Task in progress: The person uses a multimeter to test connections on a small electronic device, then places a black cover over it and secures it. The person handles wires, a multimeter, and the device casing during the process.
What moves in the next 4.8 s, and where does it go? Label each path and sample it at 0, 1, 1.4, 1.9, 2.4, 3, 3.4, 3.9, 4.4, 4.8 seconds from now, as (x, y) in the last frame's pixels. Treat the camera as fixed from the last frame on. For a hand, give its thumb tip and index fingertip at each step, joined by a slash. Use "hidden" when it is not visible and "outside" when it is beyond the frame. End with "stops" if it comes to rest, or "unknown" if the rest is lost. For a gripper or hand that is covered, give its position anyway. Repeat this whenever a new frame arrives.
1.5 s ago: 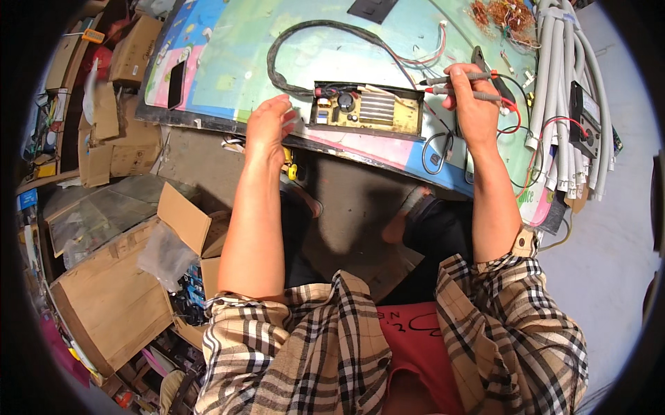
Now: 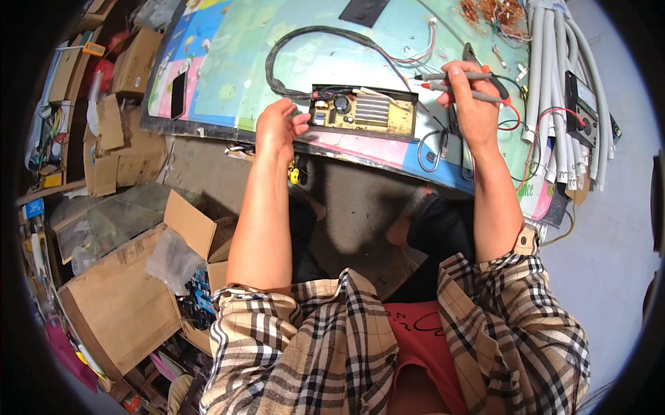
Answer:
red and black multimeter probes: (465, 85) (521, 98) (513, 90) stops
black rectangular cover: (366, 8) (366, 8) (366, 8) (366, 8) (366, 8) (366, 8) (370, 1) (376, 14) (340, 100) (334, 99)
left hand: (288, 100)/(289, 100) (338, 119)/(334, 117) (338, 123)/(333, 116) (326, 120)/(320, 112) (322, 122)/(318, 113) (321, 127)/(316, 117) (297, 114)/(291, 105) (253, 99)/(254, 99) (266, 95)/(283, 96) (272, 99)/(279, 93)
right hand: (453, 67)/(445, 70) (504, 89)/(496, 87) (383, 31)/(387, 35) (372, 33)/(389, 32) (383, 34)/(385, 37) (387, 32)/(397, 37) (378, 26)/(383, 29) (419, 26)/(421, 28) (420, 122)/(412, 113) (419, 124)/(416, 111)

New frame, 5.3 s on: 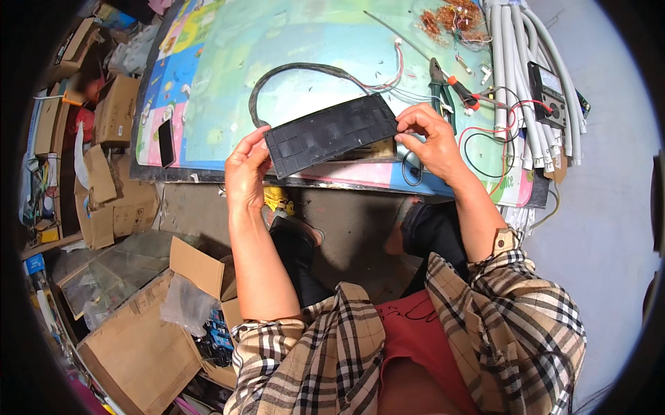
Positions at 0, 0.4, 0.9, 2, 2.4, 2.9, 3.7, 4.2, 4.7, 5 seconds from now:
black rectangular cover: (331, 134) (330, 135) (332, 107) (385, 120) (384, 121) (383, 122) (346, 135) (346, 143) stops
left hand: (267, 145)/(267, 129) (270, 143)/(271, 128) (269, 127)/(271, 123) (286, 123)/(286, 130) (285, 130)/(286, 136) (289, 134)/(289, 143) (279, 150)/(285, 152) (294, 157)/(294, 163) stops
right hand: (401, 138)/(403, 130) (403, 139)/(406, 130) (418, 93)/(415, 83) (434, 95)/(428, 94) (433, 97)/(427, 95) (431, 98)/(426, 97) (396, 108)/(390, 108) (396, 123)/(393, 121) (401, 127)/(394, 122) (393, 134)/(396, 137)

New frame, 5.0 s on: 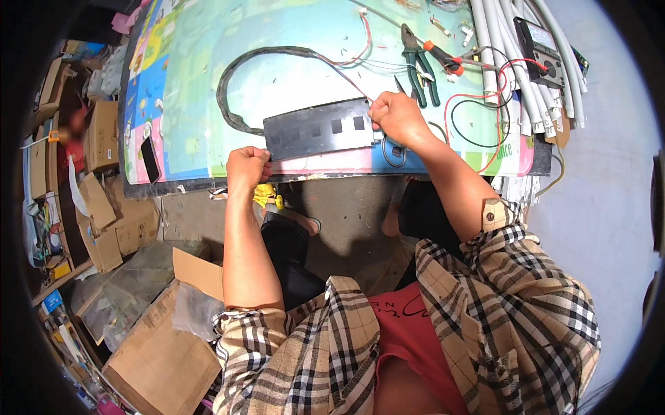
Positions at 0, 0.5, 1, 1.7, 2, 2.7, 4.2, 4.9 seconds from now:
left hand: (266, 152)/(268, 159) (265, 152)/(266, 159) (266, 149)/(265, 156) (264, 148)/(265, 154) (260, 144)/(262, 150) (266, 151)/(267, 157) (270, 152)/(269, 123) (267, 149)/(271, 126)
right hand: (371, 112)/(375, 115) (370, 109)/(373, 112) (367, 104)/(372, 107) (368, 101)/(370, 105) (368, 97)/(369, 99) (369, 107)/(371, 106) (372, 108)/(376, 110) (371, 110)/(374, 112)

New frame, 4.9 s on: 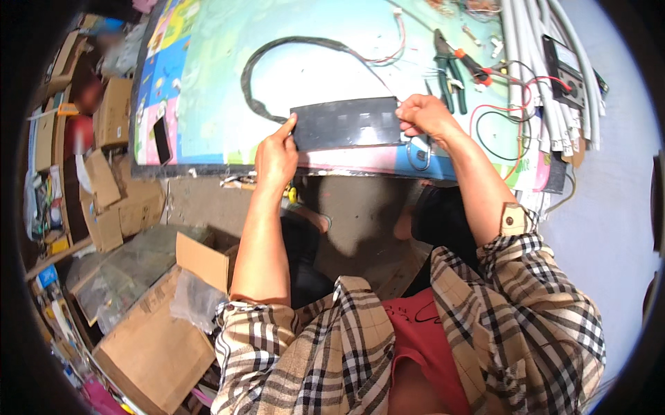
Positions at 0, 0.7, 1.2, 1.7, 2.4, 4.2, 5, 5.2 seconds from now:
black rectangular cover: (346, 122) (342, 124) (344, 123) (342, 123) (360, 168) (345, 122) stops
left hand: (287, 140)/(294, 117) (284, 139)/(286, 120) (287, 138)/(285, 118) (284, 136)/(285, 133) (320, 159)/(328, 143) (290, 131)/(290, 139) (291, 130)/(290, 135) (287, 132)/(286, 140)
right hand: (397, 112)/(400, 114) (392, 112)/(394, 114) (395, 111)/(399, 114) (396, 113)/(400, 113) (422, 79)/(413, 82) (401, 124)/(404, 103) (401, 127)/(405, 112) (395, 124)/(400, 115)

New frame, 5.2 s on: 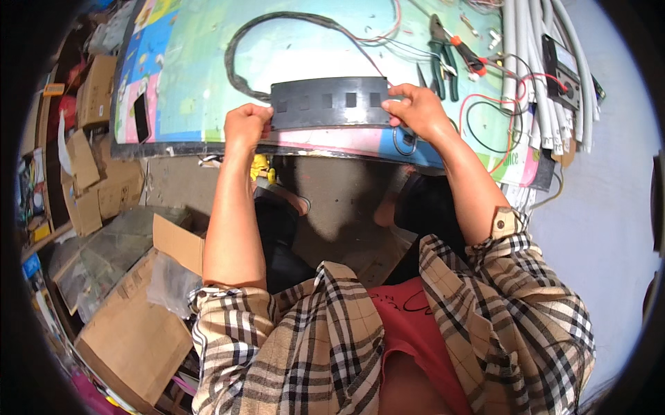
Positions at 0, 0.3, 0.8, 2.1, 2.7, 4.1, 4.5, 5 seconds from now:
black rectangular cover: (330, 102) (331, 102) (328, 104) (329, 100) (331, 103) (317, 108) stops
left hand: (272, 109)/(270, 116) (271, 110)/(269, 116) (269, 111)/(265, 119) (309, 131)/(267, 94) (314, 133)/(268, 97) (306, 133)/(305, 99) (314, 119)/(309, 96) (314, 119)/(306, 100)
right hand: (385, 107)/(391, 98) (383, 104)/(390, 109) (378, 106)/(385, 113) (376, 105)/(382, 105) (373, 97)/(378, 79) (363, 85)/(365, 67) (277, 96)/(289, 84) (282, 97)/(290, 82)

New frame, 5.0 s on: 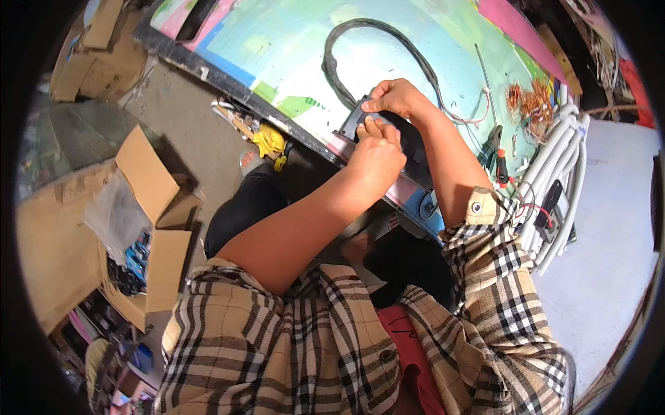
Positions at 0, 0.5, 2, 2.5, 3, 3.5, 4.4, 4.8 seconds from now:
left hand: (385, 148)/(388, 130) (386, 152)/(393, 129) (370, 155)/(384, 125) (368, 157)/(382, 126) (370, 156)/(387, 126) (388, 180)/(408, 152) (380, 177)/(401, 144) (384, 173)/(404, 140)
right hand: (362, 109)/(375, 102) (415, 123)/(424, 107) (410, 187)/(442, 142) (410, 180)/(436, 144) (454, 160)/(451, 156) (453, 161)/(449, 157) (443, 163)/(440, 158) (441, 163)/(440, 161)

